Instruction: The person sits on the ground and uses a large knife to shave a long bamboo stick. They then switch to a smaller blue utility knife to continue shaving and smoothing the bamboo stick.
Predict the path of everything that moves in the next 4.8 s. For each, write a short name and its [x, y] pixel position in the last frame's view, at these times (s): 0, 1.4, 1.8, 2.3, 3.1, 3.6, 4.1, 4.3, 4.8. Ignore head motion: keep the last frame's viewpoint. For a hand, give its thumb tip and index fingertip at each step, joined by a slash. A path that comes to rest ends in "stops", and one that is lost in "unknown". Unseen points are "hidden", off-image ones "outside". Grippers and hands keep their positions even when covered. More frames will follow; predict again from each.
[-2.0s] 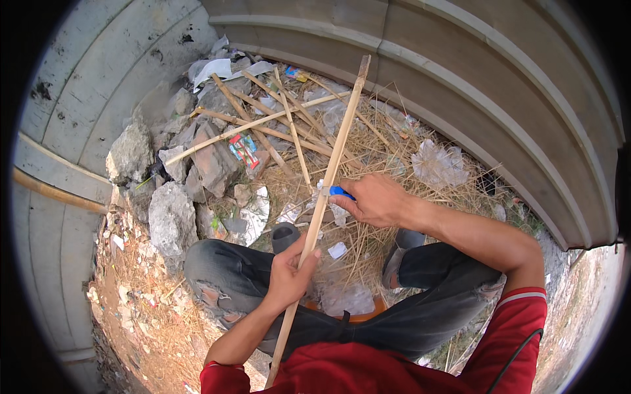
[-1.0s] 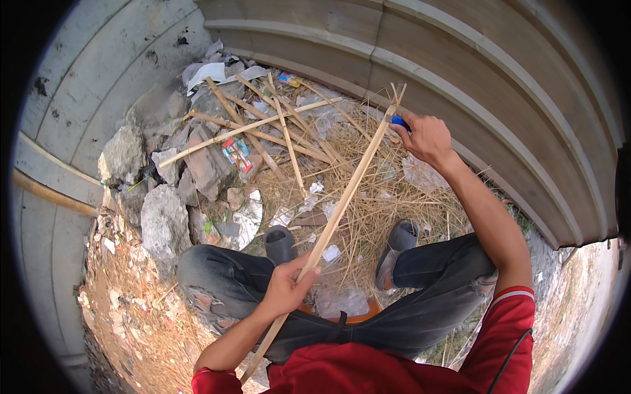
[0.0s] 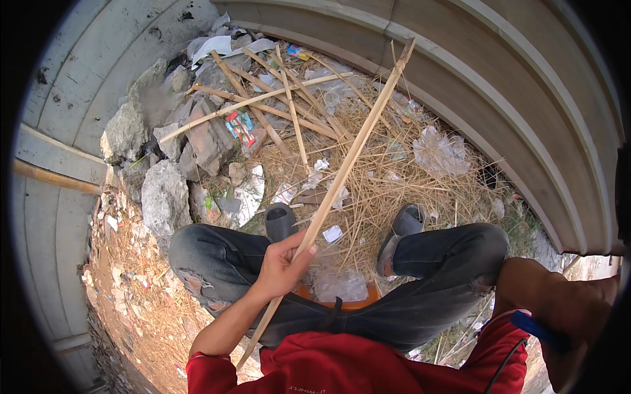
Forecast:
long bamboo stick: [329, 199] [344, 197] [346, 200] [329, 193] [327, 196] [334, 198] [340, 201] stops
blue utility knife: [538, 331] [435, 86] [477, 85] [375, 155] [352, 185] [379, 152] [420, 109] [422, 113] [445, 99]
left hand: [314, 249]/[316, 228] [317, 259]/[321, 236] [319, 260]/[321, 238] [314, 246]/[310, 224] [311, 251]/[309, 230] [310, 259]/[308, 238] [311, 261]/[310, 241] stops

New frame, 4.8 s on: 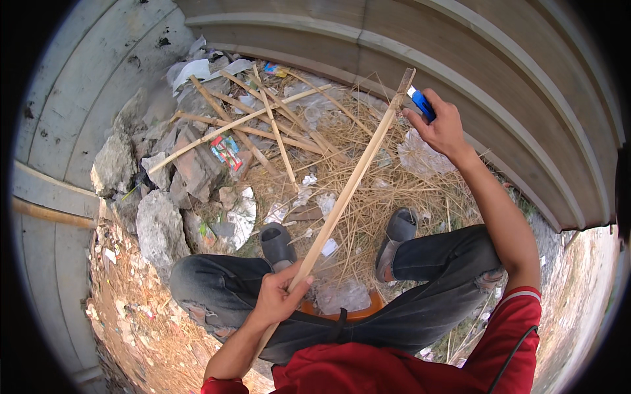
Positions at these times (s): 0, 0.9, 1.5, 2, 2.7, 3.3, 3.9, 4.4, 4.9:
long bamboo stick: [334, 216] [347, 222] [345, 205] [324, 198] [310, 209] [333, 218] [337, 219] [335, 224] [343, 228]
blue utility knife: [422, 103] [439, 101] [417, 114] [359, 164] [326, 203] [386, 108] [405, 111] [409, 117] [412, 123]
left hand: [309, 280]/[309, 260] [312, 283]/[315, 263] [306, 275]/[322, 264] [310, 263]/[327, 247] [304, 259]/[305, 237] [307, 273]/[315, 253] [313, 275]/[315, 253] stops
right hand: [405, 112]/[415, 103] [421, 90]/[420, 102] [388, 108]/[390, 117] [336, 185]/[345, 172] [328, 199]/[344, 193] [370, 126]/[380, 134] [397, 112]/[407, 117] [393, 128]/[398, 131] [401, 134]/[406, 117]

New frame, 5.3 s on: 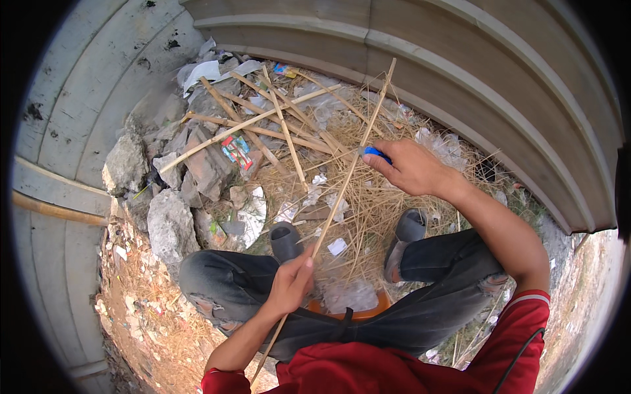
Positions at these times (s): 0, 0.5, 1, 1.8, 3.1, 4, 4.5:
long bamboo stick: [330, 217] [315, 217] [320, 222] [338, 224] [355, 228] [350, 226] [336, 207]
blue utility knife: [376, 154] [340, 178] [358, 151] [409, 117] [429, 124] [449, 98] [385, 134]
left hand: [310, 262]/[315, 244] [305, 256]/[306, 237] [307, 264]/[305, 243] [316, 269]/[317, 253] [322, 276]/[328, 260] [321, 274]/[323, 256] [323, 265]/[322, 238]
right hand: [370, 158]/[381, 159] [338, 187]/[349, 184] [350, 167]/[361, 166] [402, 126]/[406, 114] [418, 141]/[416, 134] [428, 86]/[431, 87] [354, 135]/[360, 145]

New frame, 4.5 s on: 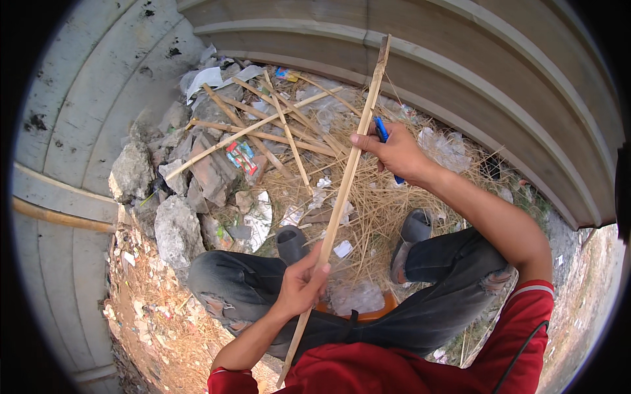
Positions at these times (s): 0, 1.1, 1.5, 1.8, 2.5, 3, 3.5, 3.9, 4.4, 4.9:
long bamboo stick: [337, 211] [311, 216] [313, 219] [318, 221] [314, 213] [313, 220] [320, 227] [331, 229] [333, 230] [337, 231]
blue utility knife: [384, 136] [322, 230] [325, 220] [331, 225] [332, 218] [331, 198] [344, 191] [385, 122] [397, 118] [403, 115]
left hand: [326, 268]/[325, 241] [307, 258]/[308, 233] [306, 262]/[311, 237] [307, 259]/[314, 236] [304, 257]/[310, 232] [304, 256]/[311, 234] [310, 262]/[316, 240] [316, 268]/[323, 245] [316, 272]/[323, 249] [316, 272]/[325, 250]
right hand: [353, 138]/[360, 148] [326, 221]/[332, 207] [332, 207]/[339, 195] [335, 220]/[343, 206] [332, 227]/[339, 210] [327, 216]/[334, 201] [343, 192]/[353, 186] [377, 128]/[385, 124] [386, 129]/[396, 115] [387, 127]/[392, 115]

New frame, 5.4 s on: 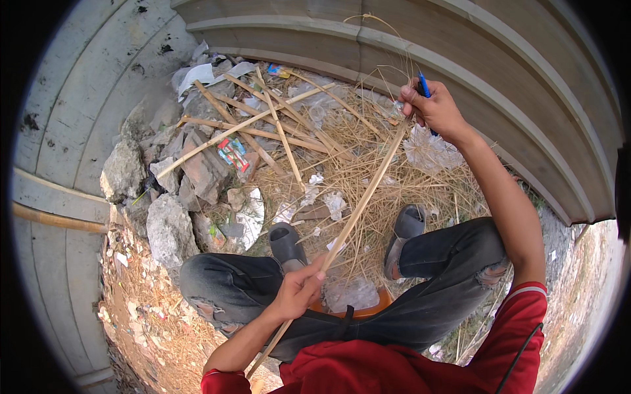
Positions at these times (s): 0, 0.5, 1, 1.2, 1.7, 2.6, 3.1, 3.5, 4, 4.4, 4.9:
long bamboo stick: [345, 231] [331, 221] [313, 215] [307, 213] [311, 218] [322, 224] [317, 222] [316, 224] [338, 214] [309, 213] [314, 222]
blue utility knife: [426, 92] [415, 105] [347, 158] [328, 197] [320, 219] [368, 115] [365, 147] [351, 145] [360, 143] [347, 165] [343, 155]
left hand: [320, 275]/[326, 254] [315, 266]/[319, 242] [296, 259]/[314, 240] [292, 256]/[311, 237] [297, 259]/[312, 240] [302, 267]/[317, 250] [313, 265]/[312, 237] [312, 269]/[311, 241] [307, 268]/[318, 243] [298, 261]/[307, 236] [305, 265]/[309, 240]
right hand: [399, 91]/[400, 100] [386, 98]/[387, 107] [323, 182]/[339, 179] [319, 211]/[337, 201] [320, 212]/[335, 207] [357, 137]/[368, 142] [352, 154]/[369, 156] [338, 178]/[352, 178] [347, 158]/[359, 159] [339, 171]/[355, 175] [331, 175]/[349, 171]

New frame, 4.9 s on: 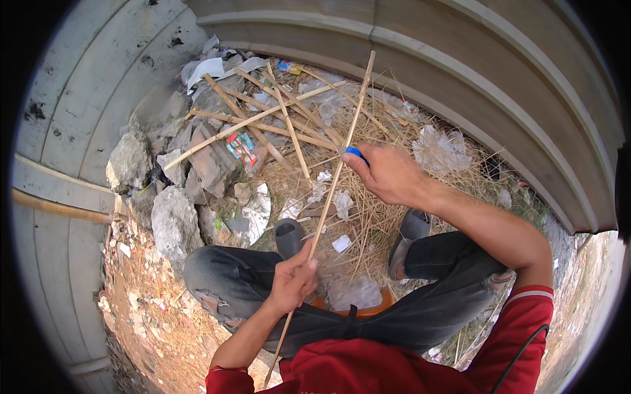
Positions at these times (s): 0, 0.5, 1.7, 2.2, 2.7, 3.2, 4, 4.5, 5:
long bamboo stick: [322, 219] [335, 218] [319, 217] [319, 218] [332, 223] [325, 218] [332, 228] [333, 225] [342, 223]
blue utility knife: [355, 153] [384, 122] [334, 220] [335, 215] [392, 130] [350, 190] [392, 132] [402, 127] [424, 120]
left hand: [312, 262]/[317, 236] [318, 267]/[322, 241] [320, 257]/[309, 230] [315, 264]/[305, 237] [320, 271]/[314, 242] [318, 265]/[309, 238] [320, 273]/[313, 245] [321, 272]/[316, 248] [326, 274]/[322, 252]
right hand: [343, 172]/[360, 169] [372, 136]/[384, 142] [331, 223]/[349, 214] [337, 195]/[355, 194] [383, 136]/[401, 138] [349, 187]/[364, 188] [383, 132]/[395, 139] [390, 138]/[409, 142] [411, 142]/[425, 133]

